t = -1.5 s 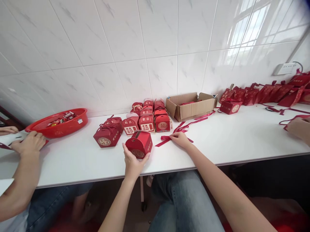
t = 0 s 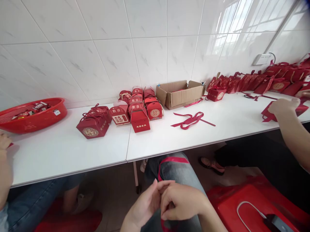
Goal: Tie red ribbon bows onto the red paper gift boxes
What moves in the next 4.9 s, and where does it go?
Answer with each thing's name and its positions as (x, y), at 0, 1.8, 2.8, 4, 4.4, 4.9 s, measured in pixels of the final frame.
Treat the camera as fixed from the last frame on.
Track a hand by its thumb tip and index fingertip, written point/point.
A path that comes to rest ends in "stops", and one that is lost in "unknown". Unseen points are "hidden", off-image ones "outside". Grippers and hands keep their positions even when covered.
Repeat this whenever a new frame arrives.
red hexagonal gift box with gold emblem: (93, 125) (93, 126) (168, 124) (167, 124) (162, 133) (160, 140)
red satin ribbon: (161, 174) (205, 212) (184, 205) (182, 208) (184, 180) (172, 162)
left hand: (159, 180)/(176, 187) (100, 129)/(81, 128) (165, 167)/(166, 172) (169, 128)/(155, 114) (170, 140)/(151, 125) (158, 135)/(160, 126)
right hand: (168, 188)/(168, 183) (232, 188)/(231, 189) (180, 187)/(188, 175) (181, 191)/(180, 194) (180, 140)/(182, 134) (169, 129)/(170, 123)

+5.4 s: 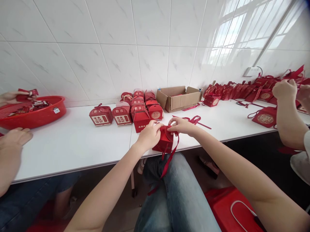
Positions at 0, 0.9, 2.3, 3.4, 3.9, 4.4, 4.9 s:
red satin ribbon: (170, 156) (174, 151) (172, 142) (167, 130) (159, 126) (166, 128) (172, 126)
left hand: (159, 130)/(165, 126) (163, 125)/(166, 126) (155, 126)/(152, 125) (145, 108)/(144, 110) unknown
right hand: (167, 131)/(169, 126) (168, 128)/(168, 128) (157, 126)/(167, 130) (175, 130)/(174, 127) (173, 150)/(176, 146) (197, 118)/(193, 122) (200, 89)/(188, 96)

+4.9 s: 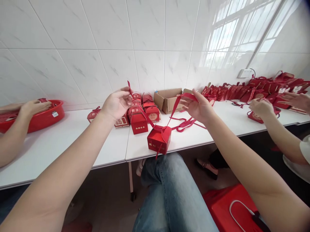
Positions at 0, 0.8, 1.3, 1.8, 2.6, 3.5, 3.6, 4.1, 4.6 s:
red satin ribbon: (166, 126) (161, 119) (161, 121) (162, 121) (161, 122) (162, 122) (162, 122) (162, 108) (160, 108)
left hand: (130, 94)/(130, 90) (147, 84)/(142, 83) (152, 89)/(148, 83) (149, 86)/(149, 84) (151, 80)/(148, 79) (152, 78)/(148, 79) (154, 79)/(151, 80) (163, 87)/(159, 87) (159, 86)/(156, 91)
right hand: (191, 90)/(180, 97) (164, 85)/(165, 85) (166, 83)/(167, 86) (168, 83)/(169, 86) (168, 83)/(168, 86) (167, 84)/(168, 87) (164, 85)/(167, 88) (156, 92)/(158, 98) (157, 92)/(160, 100)

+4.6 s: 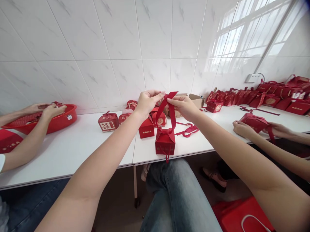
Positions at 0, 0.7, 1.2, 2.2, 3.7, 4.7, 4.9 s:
red satin ribbon: (169, 113) (168, 111) (165, 118) (166, 113) (168, 135) (171, 134) (171, 131)
left hand: (168, 92)/(165, 97) (163, 100)/(168, 112) (162, 111)/(165, 112) (154, 111)/(157, 106) (128, 138)/(128, 134) (166, 136)/(157, 135) (164, 135)/(159, 131)
right hand: (166, 98)/(168, 105) (170, 105)/(167, 107) (176, 114)/(169, 117) (176, 109)/(175, 112) (203, 140)/(204, 142) (178, 132)/(175, 133) (173, 128)/(169, 128)

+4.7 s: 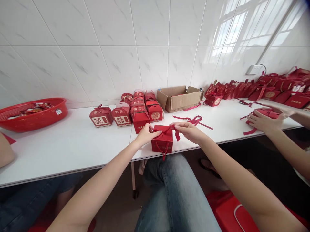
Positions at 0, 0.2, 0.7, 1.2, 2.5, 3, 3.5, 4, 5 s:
red satin ribbon: (168, 130) (167, 126) (167, 129) (165, 128) (161, 128) (160, 128) (161, 129) stops
left hand: (162, 132)/(153, 130) (161, 131)/(155, 126) (165, 121)/(162, 122) (157, 125)/(150, 132) (162, 128)/(159, 127) (159, 128)/(157, 126) (162, 132)/(160, 129) (160, 130)/(161, 130) (159, 128)/(160, 128)
right hand: (175, 127)/(172, 128) (170, 124)/(166, 124) (164, 127)/(163, 126) (163, 126)/(164, 128) (162, 127)/(163, 126) (161, 129)/(161, 131) (161, 127)/(160, 133) (167, 128)/(166, 133) (166, 127)/(164, 126)

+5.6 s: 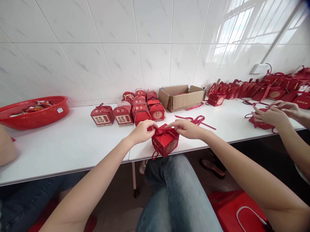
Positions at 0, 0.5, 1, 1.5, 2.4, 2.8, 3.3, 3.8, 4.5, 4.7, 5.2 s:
red satin ribbon: (165, 130) (160, 130) (162, 130) (169, 130) (171, 133) (170, 133) (169, 131) (169, 130) (169, 135) (169, 136) (169, 139)
left hand: (154, 130)/(158, 130) (155, 129)/(159, 129) (166, 131)/(161, 128) (169, 131)/(164, 133) (170, 132)/(162, 132) (170, 133)/(162, 132) (170, 133)/(161, 133) (168, 131)/(159, 130) (169, 135)/(162, 132) stops
right hand: (178, 129)/(165, 128) (174, 133)/(161, 133) (175, 136)/(161, 137) (174, 127)/(173, 125) (177, 146)/(172, 146) (174, 151)/(173, 145) (155, 138)/(155, 146) (158, 144)/(160, 148) (174, 132)/(170, 130) (173, 136)/(170, 131) (170, 136)/(178, 136)

